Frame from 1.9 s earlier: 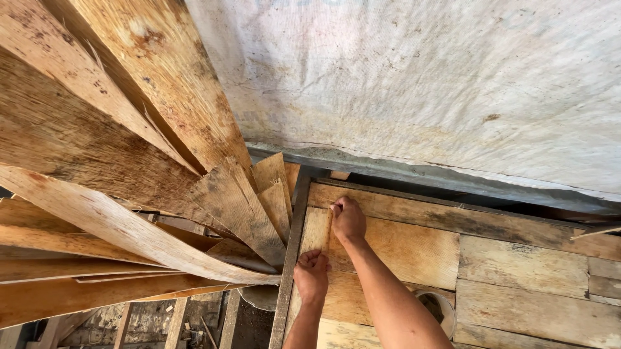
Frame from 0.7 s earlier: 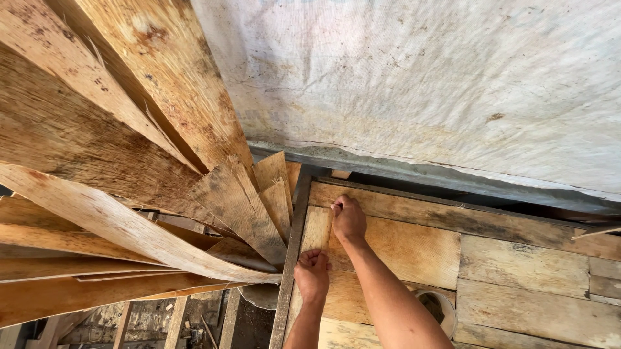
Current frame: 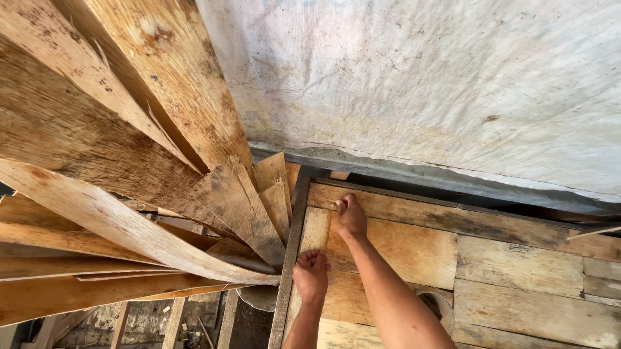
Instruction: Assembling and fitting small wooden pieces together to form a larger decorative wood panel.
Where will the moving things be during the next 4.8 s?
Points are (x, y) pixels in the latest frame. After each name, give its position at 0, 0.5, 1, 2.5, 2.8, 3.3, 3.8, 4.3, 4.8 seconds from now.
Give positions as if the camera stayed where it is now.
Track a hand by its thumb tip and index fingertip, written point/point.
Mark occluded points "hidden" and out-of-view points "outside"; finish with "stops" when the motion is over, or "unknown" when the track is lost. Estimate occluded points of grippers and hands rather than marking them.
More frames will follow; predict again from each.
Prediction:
left hand: (322, 251)/(322, 253) (323, 252)/(322, 254) (323, 252)/(322, 254) (325, 253)/(323, 255) (325, 253)/(324, 255) (323, 250)/(322, 253) (323, 251)/(317, 251) (318, 248)/(312, 234) (325, 224)/(312, 223)
right hand: (338, 201)/(342, 202) (335, 200)/(343, 203) (333, 208)/(343, 210) (331, 215)/(345, 224) (329, 215)/(346, 224) (326, 217)/(343, 223) (326, 219)/(345, 221) stops

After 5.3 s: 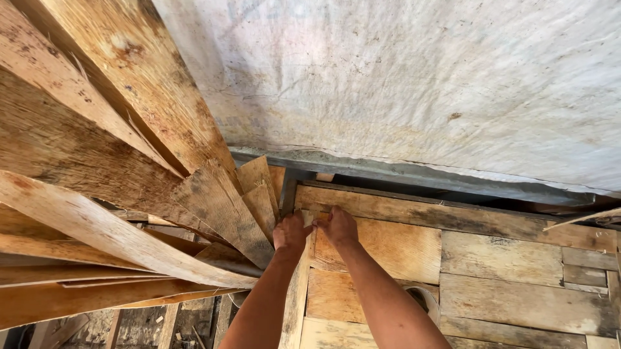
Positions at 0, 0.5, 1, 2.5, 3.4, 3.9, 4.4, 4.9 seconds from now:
left hand: (316, 230)/(298, 222) (318, 232)/(301, 222) (318, 232)/(303, 221) (316, 228)/(302, 220) (320, 234)/(301, 220) (318, 233)/(302, 217) (318, 230)/(303, 208) (315, 235)/(309, 212)
right hand: (312, 224)/(330, 223) (315, 225)/(332, 221) (314, 223)/(333, 221) (315, 210)/(337, 222) (318, 225)/(333, 229) (314, 228)/(336, 221) (312, 231)/(334, 221) (319, 238)/(334, 216)

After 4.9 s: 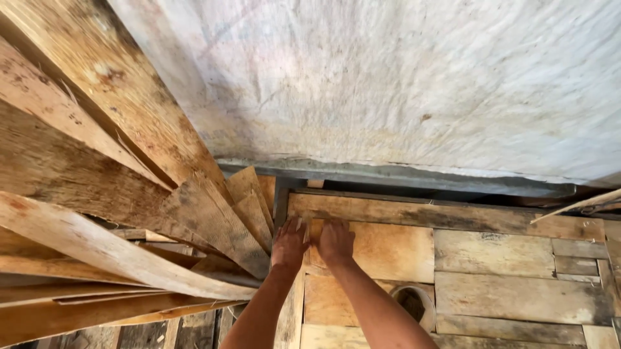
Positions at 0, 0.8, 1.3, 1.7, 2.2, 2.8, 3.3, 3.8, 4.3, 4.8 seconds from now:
left hand: (310, 240)/(303, 218) (308, 251)/(305, 219) (310, 251)/(304, 219) (309, 256)/(304, 220) (309, 259)/(304, 218) (307, 260)/(303, 217) (308, 254)/(305, 215) (310, 259)/(304, 217) stops
right hand: (314, 242)/(327, 220) (306, 240)/(330, 229) (308, 249)/(335, 206) (308, 249)/(336, 205) (307, 242)/(340, 206) (306, 250)/(337, 206) (305, 253)/(338, 205) (308, 252)/(337, 206) stops

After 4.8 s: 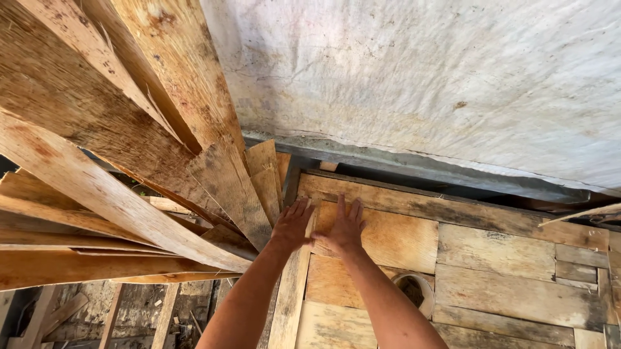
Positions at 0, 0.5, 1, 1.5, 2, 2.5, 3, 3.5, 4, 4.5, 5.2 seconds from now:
left hand: (313, 243)/(311, 200) (315, 247)/(313, 203) (314, 246)/(312, 201) (316, 244)/(318, 202) (317, 246)/(321, 205) stops
right hand: (311, 236)/(345, 192) (311, 238)/(345, 193) (312, 237)/(347, 194) (312, 236)/(348, 193) (319, 229)/(349, 193) (322, 204)/(341, 206) (317, 206)/(342, 206) (316, 205)/(343, 206) (319, 197)/(340, 208) stops

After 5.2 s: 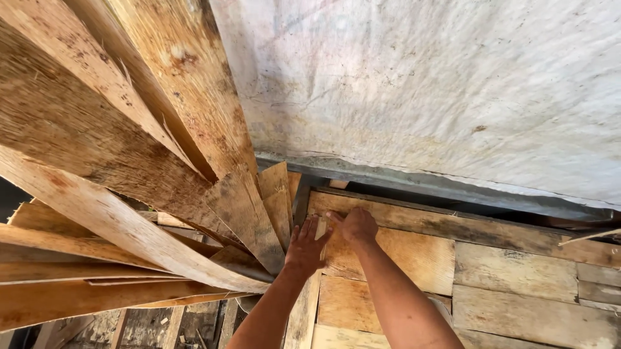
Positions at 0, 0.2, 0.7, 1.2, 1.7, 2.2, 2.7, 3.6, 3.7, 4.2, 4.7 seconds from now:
left hand: (327, 266)/(331, 226) (327, 265)/(331, 222) (328, 267)/(330, 223) (325, 263)/(329, 221) (327, 260)/(328, 221) (320, 264)/(327, 244) (309, 288)/(316, 273) (318, 321)/(323, 274) (318, 322)/(323, 275) (344, 345)/(347, 329) outside
right hand: (325, 215)/(351, 223) (329, 215)/(351, 223) (326, 244)/(347, 240) (321, 246)/(348, 228) (328, 280)/(340, 255) (326, 303)/(338, 269) (328, 327)/(338, 281) (325, 323)/(337, 278) (325, 322)/(336, 277) (355, 345)/(363, 347) outside

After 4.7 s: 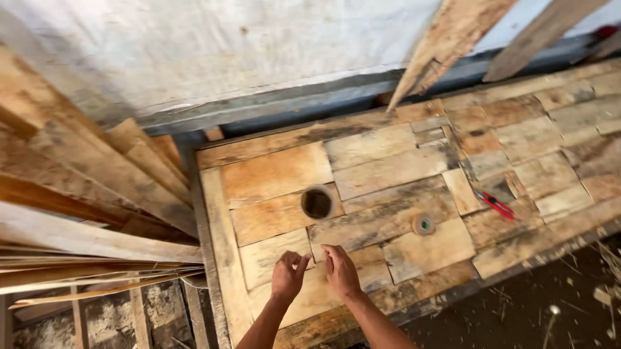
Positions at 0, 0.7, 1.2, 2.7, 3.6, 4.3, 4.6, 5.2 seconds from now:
roll of brown tape: (423, 225) (418, 223) (386, 225) (325, 255) (328, 243) (326, 237) (334, 235) (345, 234)
left hand: (309, 255)/(302, 262) (356, 236)/(346, 252) (368, 244)/(359, 242) (337, 254)/(331, 251) (345, 247)/(338, 241) (341, 237)/(338, 237) (351, 232)/(346, 230) (358, 234)/(355, 230)
right hand: (325, 254)/(324, 246) (411, 235)/(423, 224) (388, 233)/(391, 225) (355, 246)/(349, 242) (341, 241)/(336, 236) (366, 220)/(358, 217) (354, 232)/(350, 230) (358, 233)/(358, 232)

